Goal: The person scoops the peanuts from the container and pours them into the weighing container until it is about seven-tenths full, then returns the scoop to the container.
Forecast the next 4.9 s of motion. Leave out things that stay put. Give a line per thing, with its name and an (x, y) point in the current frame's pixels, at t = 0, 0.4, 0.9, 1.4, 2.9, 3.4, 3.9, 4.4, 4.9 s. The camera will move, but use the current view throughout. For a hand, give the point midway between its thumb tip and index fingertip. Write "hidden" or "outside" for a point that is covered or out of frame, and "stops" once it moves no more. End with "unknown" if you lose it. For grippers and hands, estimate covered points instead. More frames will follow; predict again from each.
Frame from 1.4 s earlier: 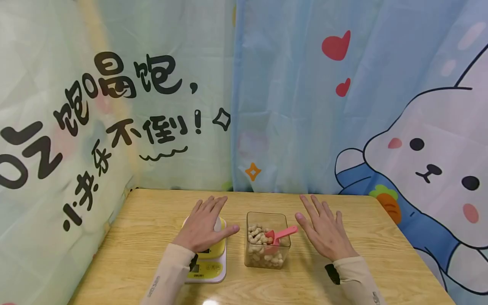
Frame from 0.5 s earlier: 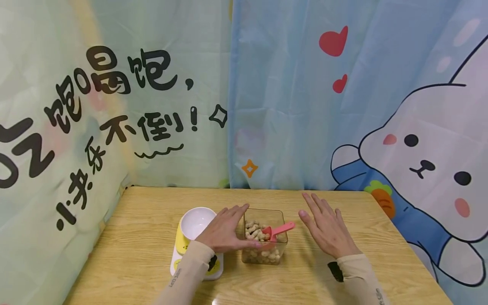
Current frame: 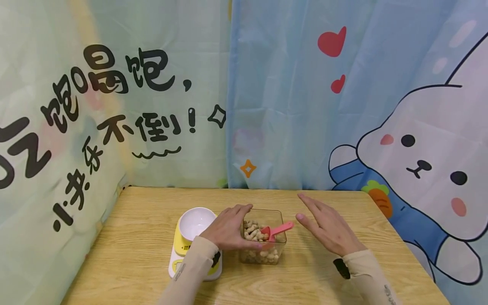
pink plastic scoop: (272, 232) (272, 232) (272, 231) (271, 231) (277, 225) (278, 225) (278, 217) (253, 204) (231, 207)
left hand: (273, 219) (274, 220) (273, 220) (273, 220) (258, 210) (218, 210) (219, 215) stops
right hand: (310, 201) (297, 216) (292, 225) (288, 228) (303, 222) (303, 222) (303, 215) (281, 203) (259, 204)

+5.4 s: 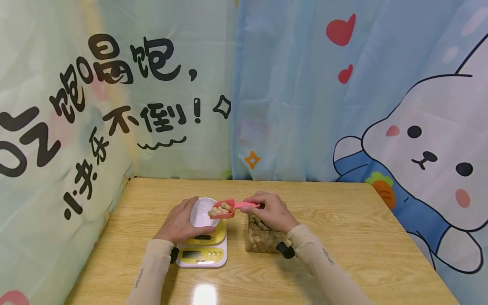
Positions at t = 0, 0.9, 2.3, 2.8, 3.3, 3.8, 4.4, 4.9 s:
pink plastic scoop: (230, 208) (230, 209) (264, 196) (284, 211) (279, 216) (277, 219) (278, 218) (273, 219)
left hand: (225, 207) (225, 207) (225, 208) (225, 208) (224, 207) (237, 199) (276, 211) (275, 210)
right hand: (257, 203) (253, 205) (290, 194) (307, 206) (298, 212) (296, 214) (297, 214) (293, 215)

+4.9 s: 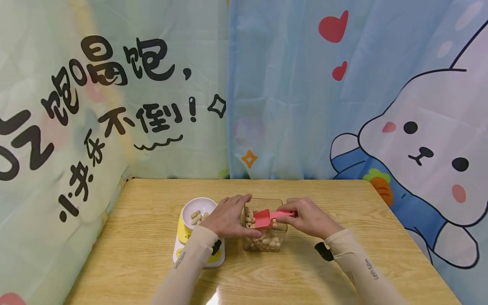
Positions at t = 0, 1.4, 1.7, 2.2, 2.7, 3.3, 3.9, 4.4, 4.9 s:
pink plastic scoop: (269, 218) (267, 212) (267, 211) (265, 212) (268, 211) (266, 213) (271, 211) (276, 211) (279, 213)
right hand: (290, 213) (284, 209) (285, 208) (285, 208) (290, 206) (287, 208) (294, 207) (302, 207) (304, 210)

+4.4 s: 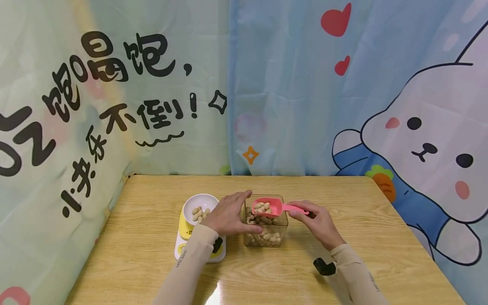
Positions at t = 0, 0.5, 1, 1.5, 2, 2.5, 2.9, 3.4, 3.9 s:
pink plastic scoop: (278, 208) (281, 209) (280, 209) (281, 209) (276, 198) (243, 186) (230, 197) (229, 205) (228, 204)
left hand: (272, 205) (271, 205) (235, 196) (222, 203) stops
right hand: (303, 204) (306, 206) (305, 206) (306, 206) (301, 195) (271, 185) (256, 192) (253, 198) (251, 198)

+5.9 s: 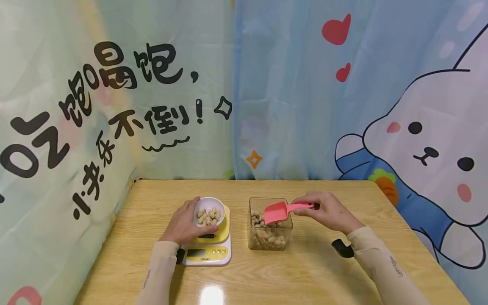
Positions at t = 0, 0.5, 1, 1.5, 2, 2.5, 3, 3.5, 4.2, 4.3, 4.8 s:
pink plastic scoop: (284, 210) (283, 219) (282, 219) (279, 220) (277, 221) (271, 217) (276, 214) (284, 213) stops
left hand: (227, 207) (227, 207) (255, 199) (275, 210) (275, 210) (275, 210) (275, 210) (275, 210) (273, 208) (271, 206) (235, 200)
right hand: (305, 204) (302, 212) (302, 212) (297, 215) (295, 215) (293, 211) (299, 209) (309, 209) stops

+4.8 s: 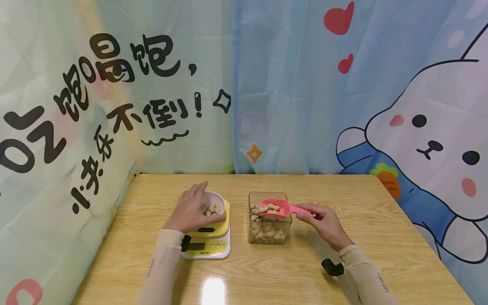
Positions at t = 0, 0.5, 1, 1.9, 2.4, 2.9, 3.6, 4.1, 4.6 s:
pink plastic scoop: (284, 208) (285, 208) (283, 200) (238, 188) (233, 201) (233, 202) (236, 200) (263, 195) (281, 201)
left hand: (235, 195) (227, 201) stops
right hand: (310, 206) (310, 206) (308, 198) (265, 184) (255, 195) (255, 196) (261, 194) (287, 192) (303, 197)

